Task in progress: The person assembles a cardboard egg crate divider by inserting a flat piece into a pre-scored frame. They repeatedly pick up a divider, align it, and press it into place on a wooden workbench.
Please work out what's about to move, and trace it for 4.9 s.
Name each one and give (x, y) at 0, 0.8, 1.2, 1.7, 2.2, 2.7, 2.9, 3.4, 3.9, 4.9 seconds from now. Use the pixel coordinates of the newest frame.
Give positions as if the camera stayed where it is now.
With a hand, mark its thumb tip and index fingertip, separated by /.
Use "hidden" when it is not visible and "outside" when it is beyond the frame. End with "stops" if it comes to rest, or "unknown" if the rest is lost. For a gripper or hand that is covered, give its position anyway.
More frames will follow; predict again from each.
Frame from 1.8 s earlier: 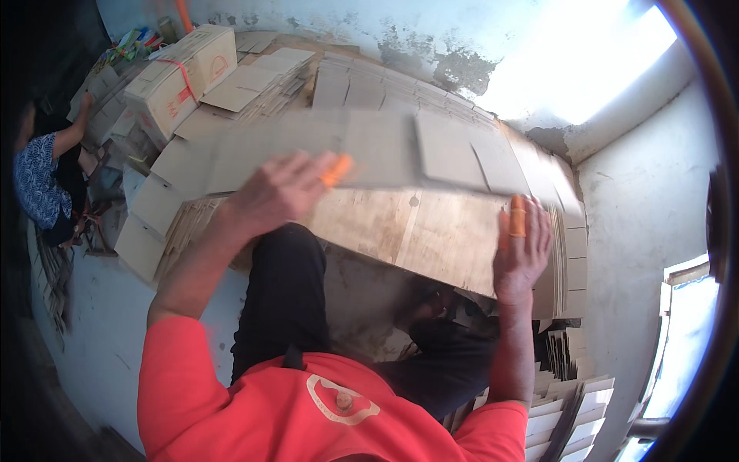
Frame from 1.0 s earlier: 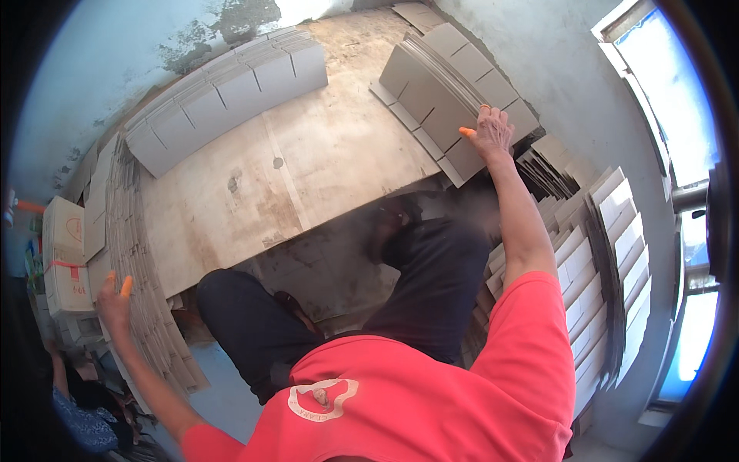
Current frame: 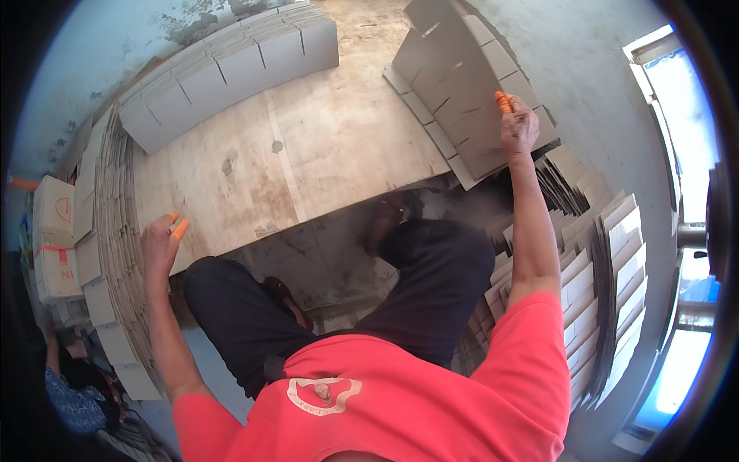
short slotted cardboard piece: (468, 75) (360, 29) (358, 29) (356, 36) (339, 54) (334, 41) (333, 36) (331, 38) (334, 47) (337, 54)
long slotted cardboard strip: (229, 83) (223, 92) (226, 113) (242, 130) (255, 148) (304, 145) (305, 144) (305, 147) (307, 155) (308, 164)
long slotted cardboard strip: hidden hidden hidden (220, 78) (220, 78) (220, 78) (218, 77) (223, 92) (230, 89) (280, 94)
left hand: (183, 224)/(175, 215) (265, 56)/(261, 41) (274, 70)/(275, 63) (288, 93)/(293, 92) (325, 110)/(321, 105) (271, 55)/(264, 39) (263, 53)/(264, 40) (273, 65)/(279, 55) (280, 66)/(284, 60) (280, 52)/(263, 32)
right hand: (500, 94)/(508, 99) (389, 63)/(395, 46) (383, 63)/(391, 43) (383, 71)/(388, 49) (371, 101)/(367, 68) (363, 100)/(363, 60) (364, 99)/(362, 57) (367, 99)/(358, 51) (369, 106)/(360, 57) (370, 117)/(366, 69)

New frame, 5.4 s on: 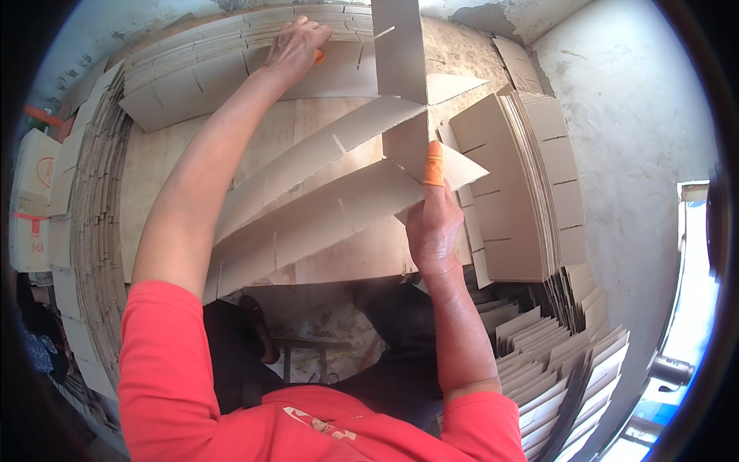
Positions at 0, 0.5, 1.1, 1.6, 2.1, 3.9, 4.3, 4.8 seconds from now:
short slotted cardboard piece: (404, 98) (400, 101) (408, 106) (405, 129) (405, 157) (424, 199) (422, 201) (434, 218)
long slotted cardboard strip: (329, 211) (329, 217) (329, 227) (335, 241) (339, 256) (322, 258) (322, 239) (303, 265)
long slotted cardboard strip: (318, 150) (318, 157) (318, 165) (328, 175) (330, 196) (305, 211) (289, 167) (286, 156)
long slotted cardboard strip: (242, 79) (241, 81) (255, 87) (275, 97) (267, 137) (291, 147) (271, 128) (266, 121)
short slotted cardboard piece: (503, 185) (503, 185) (503, 185) (503, 185) (503, 185) (503, 185) (499, 182) (553, 168)
left hand: (317, 52)/(319, 43) (319, 46)/(324, 37) (322, 57)/(322, 45) (336, 68)/(338, 55) (337, 103)/(340, 95) (272, 178)/(270, 128) (229, 195)/(223, 181) (280, 256)/(266, 204)
right hand: (424, 195)/(438, 141) (420, 200)/(436, 146) (425, 209)/(440, 155) (431, 228)/(439, 168) (442, 244)/(436, 187) (487, 231)/(502, 200) (525, 217)/(543, 214) (556, 220)/(571, 202)

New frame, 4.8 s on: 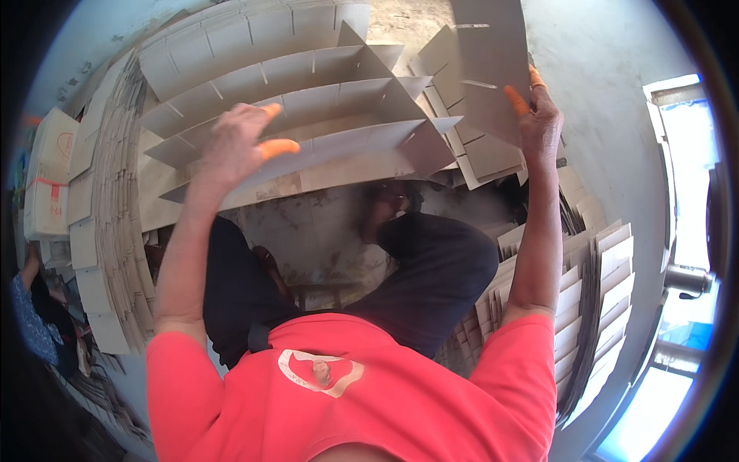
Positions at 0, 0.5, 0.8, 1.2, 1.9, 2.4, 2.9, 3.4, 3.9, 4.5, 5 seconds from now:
long slotted cardboard strip: (306, 152) (301, 160) (302, 157) (298, 159) (322, 149) (309, 154) (292, 159) (290, 159) (288, 159) (298, 157) (313, 153)
short slotted cardboard piece: (494, 58) (371, 88) (366, 79) (349, 86) (358, 108) stops
short slotted cardboard piece: hidden (452, 73) (452, 73) (452, 73) (467, 94) (507, 57) (289, 97) (272, 100) (276, 104) (291, 118) (266, 82)
left hand: (287, 146)/(274, 107) (319, 149)/(318, 138) (319, 144)/(319, 135) (320, 143)/(320, 133) (316, 153)/(308, 125) (290, 158)/(278, 134) (285, 157)/(279, 147) (287, 151)/(281, 144) (287, 149)/(283, 142) (295, 152)/(293, 140) (272, 164)/(261, 138)
right hand: (507, 93)/(517, 78) (419, 115)/(417, 74) (420, 97)/(409, 63) (388, 114)/(376, 82) (487, 117)/(504, 101) (516, 93)/(531, 86) (367, 111)/(366, 65) (351, 117)/(345, 74) (341, 114)/(323, 83) (339, 149)/(321, 123) (490, 128)/(505, 113)

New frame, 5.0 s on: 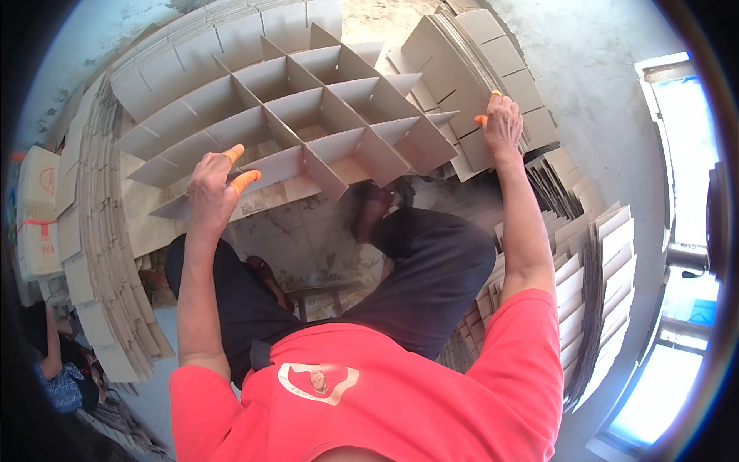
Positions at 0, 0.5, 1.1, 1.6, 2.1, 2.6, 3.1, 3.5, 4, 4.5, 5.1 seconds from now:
long slotted cardboard strip: (294, 162) (292, 161) (259, 173) (255, 179) (256, 176) (256, 174) (254, 178) (281, 162) (296, 155) (296, 155) (226, 189)
short slotted cardboard piece: (450, 81) (491, 41) (233, 131) (214, 133) (218, 128) (213, 131) (222, 135) (229, 143) stops
short slotted cardboard piece: hidden hidden (439, 89) (439, 89) (439, 89) (439, 89) (439, 89) (439, 89) (448, 80) (491, 37) (159, 160)
left hand: (253, 177)/(240, 151) (242, 182)/(224, 156) (233, 179)/(228, 171) (233, 175)/(229, 168) (235, 173)/(231, 167) (235, 168)/(232, 162) (239, 167)/(234, 163) (239, 175)/(233, 153) (246, 188)/(237, 138) (215, 193)/(196, 156) (195, 197)/(190, 188)
right hand: (478, 115)/(494, 99) (504, 73)/(515, 67) (276, 119)/(266, 69) (250, 116)/(233, 74) (245, 114)/(228, 77) (244, 132)/(235, 123) (247, 139)/(242, 129) (274, 131)/(268, 130) (486, 121)/(500, 107) (503, 83)/(520, 83) (211, 156)/(193, 101)

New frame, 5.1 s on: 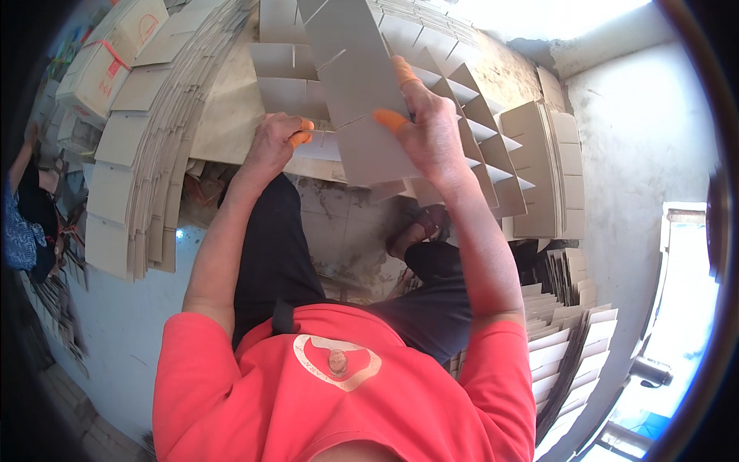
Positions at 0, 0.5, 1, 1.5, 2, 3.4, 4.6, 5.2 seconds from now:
short slotted cardboard piece: (490, 129) (490, 129) (490, 129) (457, 133) hidden hidden hidden hidden
long slotted cardboard strip: (329, 148) (324, 149) (357, 168) (376, 124) (385, 128) hidden hidden hidden
long slotted cardboard strip: (312, 98) (312, 98) (312, 98) (369, 94) hidden hidden hidden hidden
long slotted cardboard strip: (303, 61) (303, 61) (303, 61) (370, 59) hidden hidden hidden hidden
short slotted cardboard piece: (465, 129) (465, 129) (465, 129) (422, 119) hidden hidden hidden hidden
short slotted cardboard piece: (368, 113) (368, 113) (368, 113) (351, 100) hidden hidden hidden hidden
short slotted cardboard piece: (360, 87) (322, 95) (311, 104) (299, 64) hidden hidden hidden hidden
short slotted cardboard piece: (529, 167) (529, 167) (529, 167) (529, 167) (529, 167) (534, 158) (516, 88) (497, 84)
long slotted cardboard strip: hidden hidden hidden (376, 35) (376, 35) (376, 35) (369, 47) (383, 83)
left hand: (308, 137)/(307, 127) (311, 133)/(311, 124) (310, 132)/(313, 114) (333, 114)/(355, 65) (334, 91)/(356, 78) (287, 105)/(286, 82) (423, 47)/(428, 41) (446, 100)/(449, 100)
right hand: (385, 116)/(398, 66) (350, 112)/(343, 85) (333, 147)/(331, 130) (434, 105)/(458, 104) (431, 147)/(433, 147) (552, 193)/(558, 199) (516, 125)/(531, 116) (499, 122)/(515, 110)

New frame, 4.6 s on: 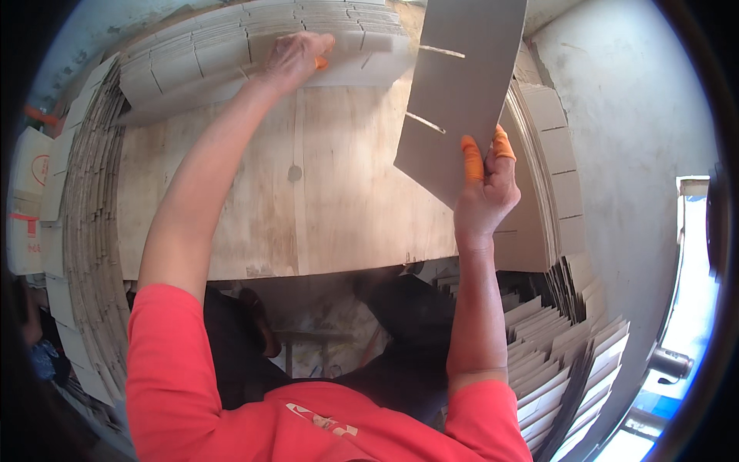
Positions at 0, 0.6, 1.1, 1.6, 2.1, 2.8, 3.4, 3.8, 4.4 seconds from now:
short slotted cardboard piece: (460, 81) (426, 84) (399, 87) (406, 75) (414, 67) (415, 70) (420, 74) (418, 81) (405, 100)
long slotted cardboard strip: (254, 83) (266, 140) (268, 158) (322, 164) (327, 170) (330, 177) (333, 186) (335, 194) (320, 202)
long slotted cardboard strip: hidden (245, 71) (245, 71) (245, 71) (242, 74) (241, 74) (248, 104) (257, 118) (313, 122)
left hand: (318, 59)/(322, 48) (353, 136)/(356, 135) (342, 161)/(344, 162) (328, 62)/(324, 31) (311, 48)/(316, 37) (312, 56)/(314, 44) (326, 70)/(330, 64) (334, 79)/(339, 75) (360, 83)/(340, 57)
right hand: (467, 145)/(490, 125) (437, 150)/(459, 126) (401, 167)/(418, 128) (418, 164)/(439, 121) (422, 161)/(445, 110) (429, 171)/(448, 114) (437, 177)/(458, 121) (437, 182)/(456, 126) (423, 185)/(440, 135)

